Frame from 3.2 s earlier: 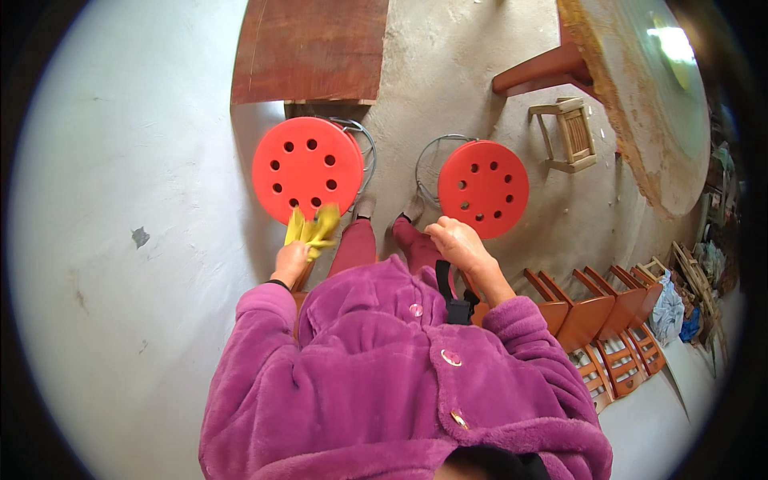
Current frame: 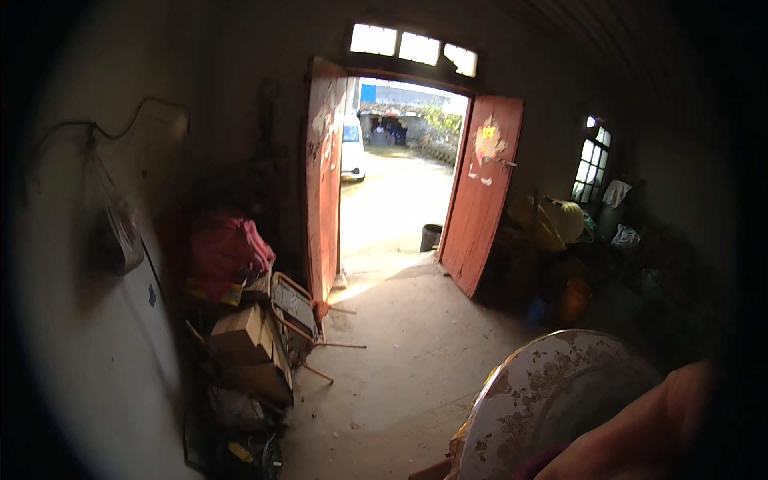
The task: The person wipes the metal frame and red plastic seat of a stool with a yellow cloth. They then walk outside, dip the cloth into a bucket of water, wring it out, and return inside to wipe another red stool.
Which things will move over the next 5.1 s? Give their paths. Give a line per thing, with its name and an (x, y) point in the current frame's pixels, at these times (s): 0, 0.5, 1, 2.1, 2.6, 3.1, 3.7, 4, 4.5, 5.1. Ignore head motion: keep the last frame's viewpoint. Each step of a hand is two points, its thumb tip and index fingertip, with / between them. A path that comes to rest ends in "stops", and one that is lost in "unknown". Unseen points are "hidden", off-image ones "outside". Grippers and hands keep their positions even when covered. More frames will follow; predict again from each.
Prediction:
yellow and gray cloth: hidden (297, 475) (335, 371) (419, 228) (401, 203) (401, 183) (394, 177) (388, 172) (398, 176) (404, 180)
left hand: outside (292, 467)/(283, 471) (334, 364)/(322, 374) (410, 222)/(415, 228) (401, 208)/(404, 211) (404, 182)/(406, 182) (390, 171)/(394, 175) (387, 170)/(392, 174) (383, 184)/(390, 191) (397, 183)/(401, 187)
right hand: (682, 399)/(673, 367) (581, 291)/(565, 270) (509, 166)/(498, 164) (425, 225)/(422, 230) (405, 202)/(402, 202) (418, 181)/(418, 183) (393, 174)/(389, 179) (391, 164)/(390, 164) (405, 162)/(398, 165) (414, 174)/(413, 174)

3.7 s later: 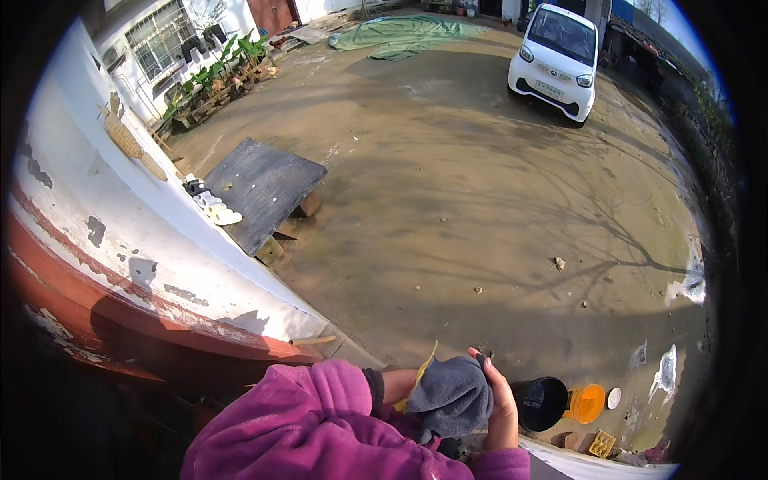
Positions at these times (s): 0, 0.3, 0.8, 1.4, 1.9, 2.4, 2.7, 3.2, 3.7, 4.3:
yellow and gray cloth: (449, 394) (460, 354) (545, 318) (580, 303) (570, 359) (557, 401) (525, 404) (505, 401) (547, 397) (533, 402)
left hand: (444, 378)/(460, 384) (476, 334)/(487, 349) (508, 286)/(513, 312) (571, 275)/(570, 294) (593, 329)/(585, 340) (574, 389)/(566, 392) (548, 388)/(551, 387) (543, 383)/(541, 383) (543, 412)/(534, 405) (542, 407)/(536, 407)
right hand: (488, 357)/(471, 352) (505, 331)/(512, 317) (596, 311)/(578, 290) (607, 325)/(609, 315) (559, 397)/(560, 403) (545, 423)/(542, 427) (516, 410)/(505, 419) (502, 403)/(498, 411) (557, 390)/(554, 395) (530, 417)/(524, 413)

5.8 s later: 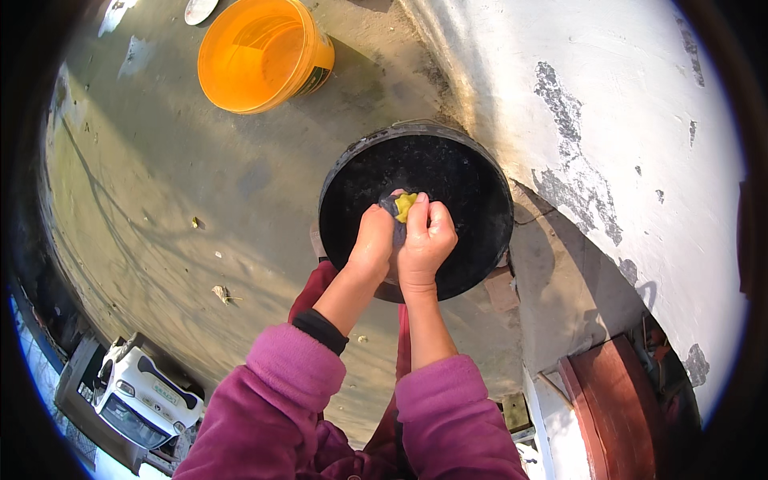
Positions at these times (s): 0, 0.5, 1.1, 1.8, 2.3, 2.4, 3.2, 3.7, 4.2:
yellow and gray cloth: (402, 211) (421, 203) (387, 261) (423, 221) (419, 223) (419, 226) (425, 233) (435, 206) (412, 269)
left hand: (396, 198)/(413, 200) (388, 203)/(365, 198) (401, 197)/(396, 198) (404, 199)/(418, 208) (392, 188)/(375, 191) (391, 184)/(384, 191) (409, 227)/(423, 235) (397, 193)/(370, 187) (391, 210)/(423, 223)
right hand: (421, 197)/(419, 219) (442, 210)/(459, 194) (372, 307)/(379, 295) (448, 169)/(450, 184) (429, 205)/(433, 199) (426, 223)/(425, 212) (427, 193)/(424, 207) (455, 190)/(472, 189) (435, 312)/(407, 309)

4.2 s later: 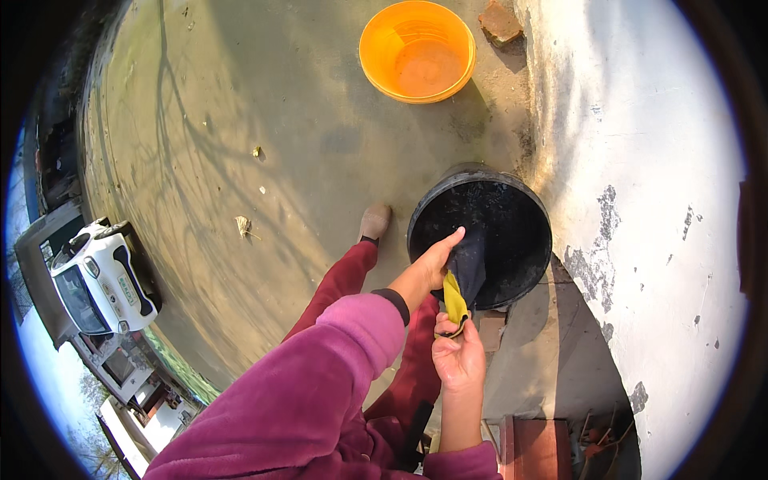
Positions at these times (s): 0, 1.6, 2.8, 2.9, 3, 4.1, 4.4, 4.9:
yellow and gray cloth: (463, 276) (544, 316) (586, 394) (586, 391) (596, 384) hidden outside (558, 437)
left hand: (464, 227)/(479, 248) (510, 379)/(518, 357) (551, 440)/(552, 417) (550, 435)/(554, 408) (553, 433)/(569, 402) unknown
right hand: (470, 313)/(453, 303) (551, 297)/(546, 289) (637, 345)/(619, 343) (636, 341)/(619, 338) (636, 337)/(622, 330) unknown

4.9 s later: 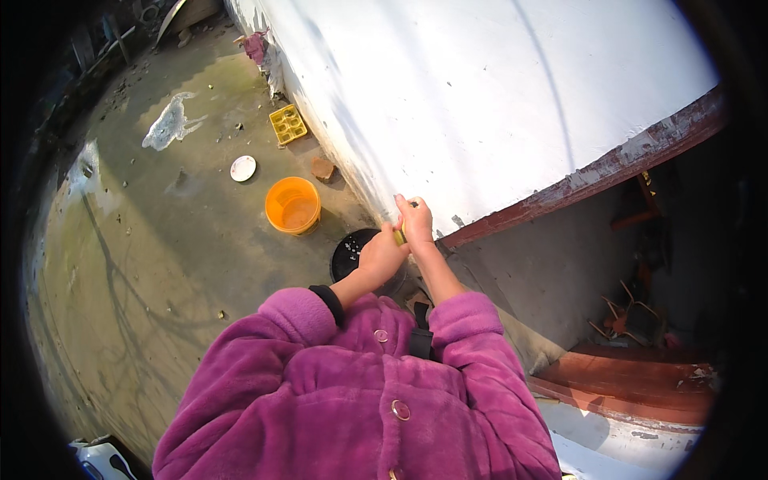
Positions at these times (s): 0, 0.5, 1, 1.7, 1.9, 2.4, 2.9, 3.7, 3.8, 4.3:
yellow and gray cloth: (398, 235) (419, 254) (435, 246) (412, 230) (407, 230) (391, 251) (441, 253) (428, 218) (423, 217) (403, 220)
left hand: (409, 244)/(393, 233) (420, 235)/(438, 260) (420, 222)/(431, 262) (425, 242)/(416, 241) (414, 243)/(404, 237) (406, 242)/(403, 253) (417, 236)/(409, 276) (443, 233)/(434, 233) (435, 234)/(426, 231) (411, 233)/(398, 212)
right hand: (395, 196)/(400, 206) (392, 228)/(381, 204) (501, 246)/(478, 211) (404, 192)/(404, 193) (397, 199)/(399, 199) (402, 214)/(393, 202) (504, 240)/(481, 211) (432, 166)/(424, 166) (420, 169)/(417, 168) (409, 186)/(407, 186)

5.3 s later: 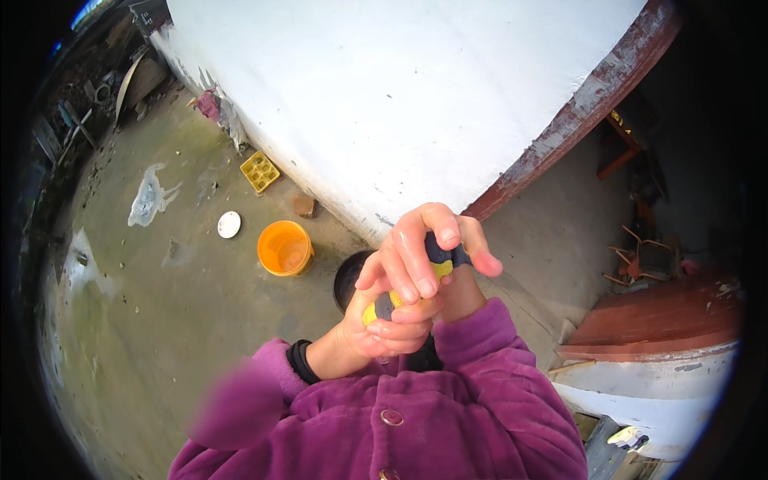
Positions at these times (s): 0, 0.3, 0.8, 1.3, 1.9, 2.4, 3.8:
yellow and gray cloth: (414, 282) (397, 275) (388, 233) (386, 228) (391, 233) (391, 261) (591, 349)
left hand: (388, 273)/(447, 279) (386, 289)/(422, 275) (401, 248)/(394, 247) (392, 234)/(383, 222) (394, 239)/(385, 228) (398, 275)/(394, 264) (559, 346)/(557, 334)
right hand: (500, 268)/(453, 244) (405, 247)/(367, 196) (365, 181)/(364, 179) (380, 182)/(380, 184) (395, 195)/(395, 195) (408, 220)/(401, 222) (612, 330)/(612, 321)

